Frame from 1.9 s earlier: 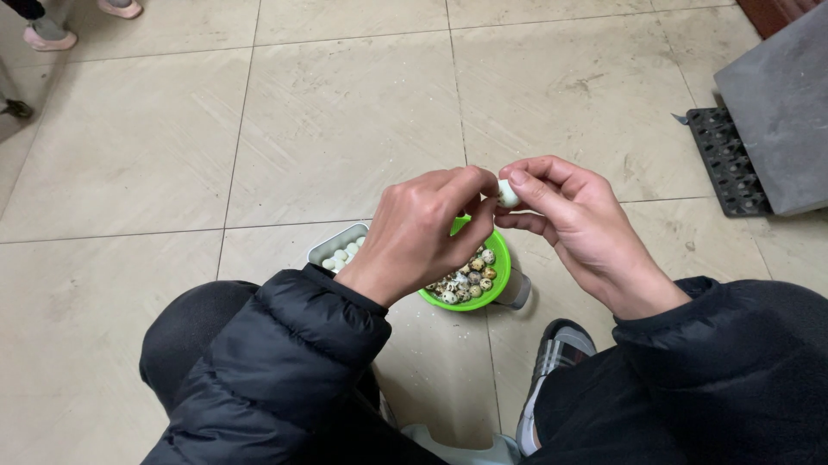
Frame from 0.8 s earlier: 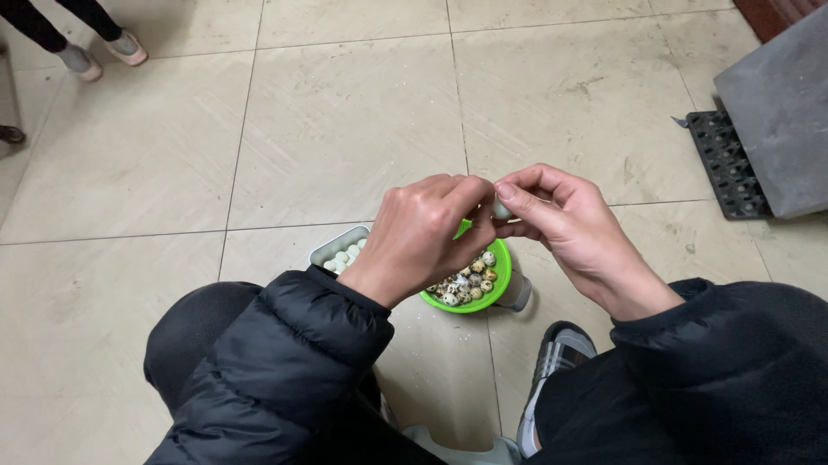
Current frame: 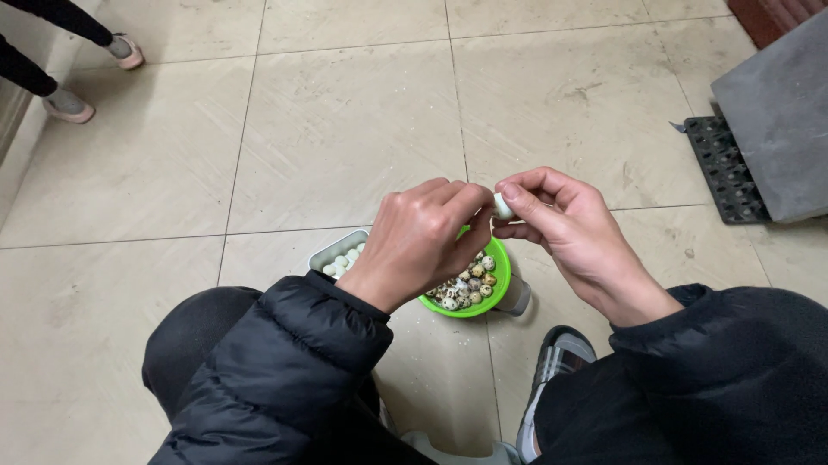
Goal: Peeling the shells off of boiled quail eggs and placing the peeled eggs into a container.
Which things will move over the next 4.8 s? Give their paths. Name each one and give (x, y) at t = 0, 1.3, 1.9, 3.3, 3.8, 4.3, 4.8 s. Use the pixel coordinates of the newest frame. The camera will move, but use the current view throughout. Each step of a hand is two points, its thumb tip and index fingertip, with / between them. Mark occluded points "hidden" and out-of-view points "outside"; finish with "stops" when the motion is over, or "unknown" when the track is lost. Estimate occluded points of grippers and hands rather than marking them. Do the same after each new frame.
left hand: (482, 212)/(476, 216) (489, 214)/(477, 221) (486, 212)/(473, 223) (484, 202)/(480, 207) (490, 205)/(488, 205) (488, 203)/(487, 197) (478, 200)/(482, 199)
right hand: (506, 187)/(499, 190) (500, 197)/(505, 200) (505, 193)/(506, 202) (511, 184)/(501, 187) (505, 190)/(496, 188) (521, 182)/(511, 167) (513, 188)/(510, 170)

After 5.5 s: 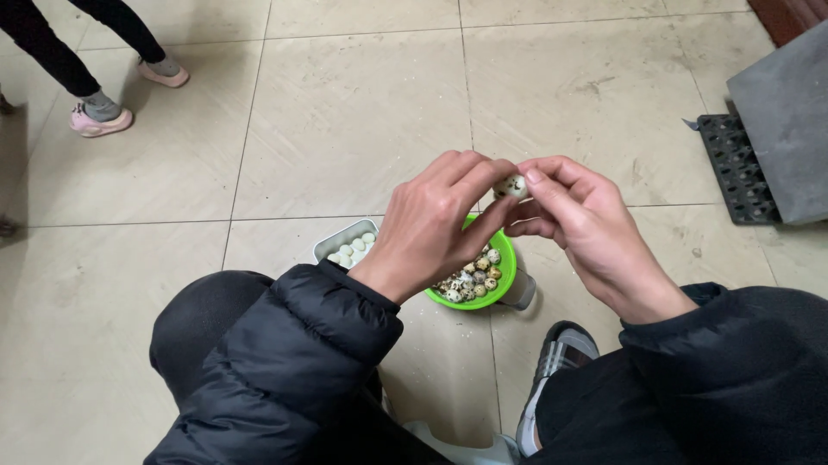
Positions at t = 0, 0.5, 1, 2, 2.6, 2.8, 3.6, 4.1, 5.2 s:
left hand: (507, 199)/(512, 173) (495, 185)/(496, 182) (495, 186)/(494, 188) (488, 185)/(486, 189) (489, 188)/(488, 192) (488, 184)/(487, 189) stops
right hand: (531, 175)/(515, 172) (520, 182)/(522, 163) (513, 189)/(528, 169) (520, 184)/(517, 167) (511, 190)/(518, 169) (520, 183)/(515, 166) (529, 171)/(509, 164) stops

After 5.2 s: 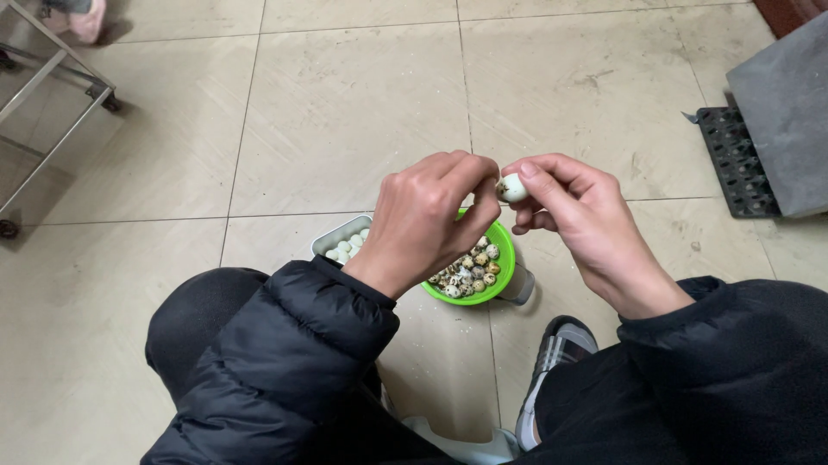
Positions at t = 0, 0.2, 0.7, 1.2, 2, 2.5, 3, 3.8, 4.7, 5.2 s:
left hand: (489, 182)/(490, 183) (494, 185)/(495, 186) (492, 192)/(486, 197) (490, 186)/(493, 185) (492, 188)/(493, 189) (487, 180)/(488, 183) (491, 187)/(490, 187) (492, 173)/(498, 170) (512, 202)/(515, 165) (510, 196)/(509, 170)

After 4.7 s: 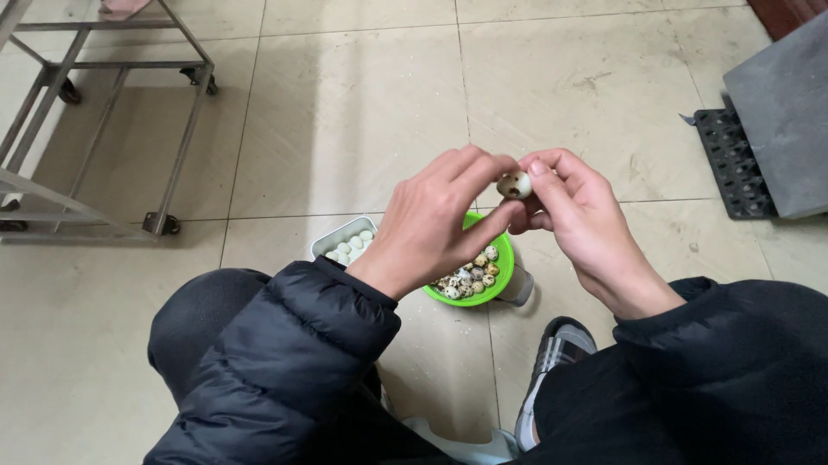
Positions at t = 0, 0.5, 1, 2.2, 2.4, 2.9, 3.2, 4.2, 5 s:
left hand: (510, 204)/(514, 167) (508, 198)/(508, 172) (505, 196)/(502, 168) (500, 197)/(501, 185) (496, 198)/(493, 192) (495, 197)/(494, 190) (499, 196)/(506, 180) (498, 191)/(496, 185) (490, 189)/(489, 189)
right hand: (536, 162)/(514, 165) (529, 176)/(514, 167) (528, 164)/(504, 162) (519, 172)/(511, 161) (518, 173)/(512, 162) (516, 174)/(512, 160) (519, 173)/(514, 161) (522, 173)/(519, 160) (510, 184)/(515, 167)

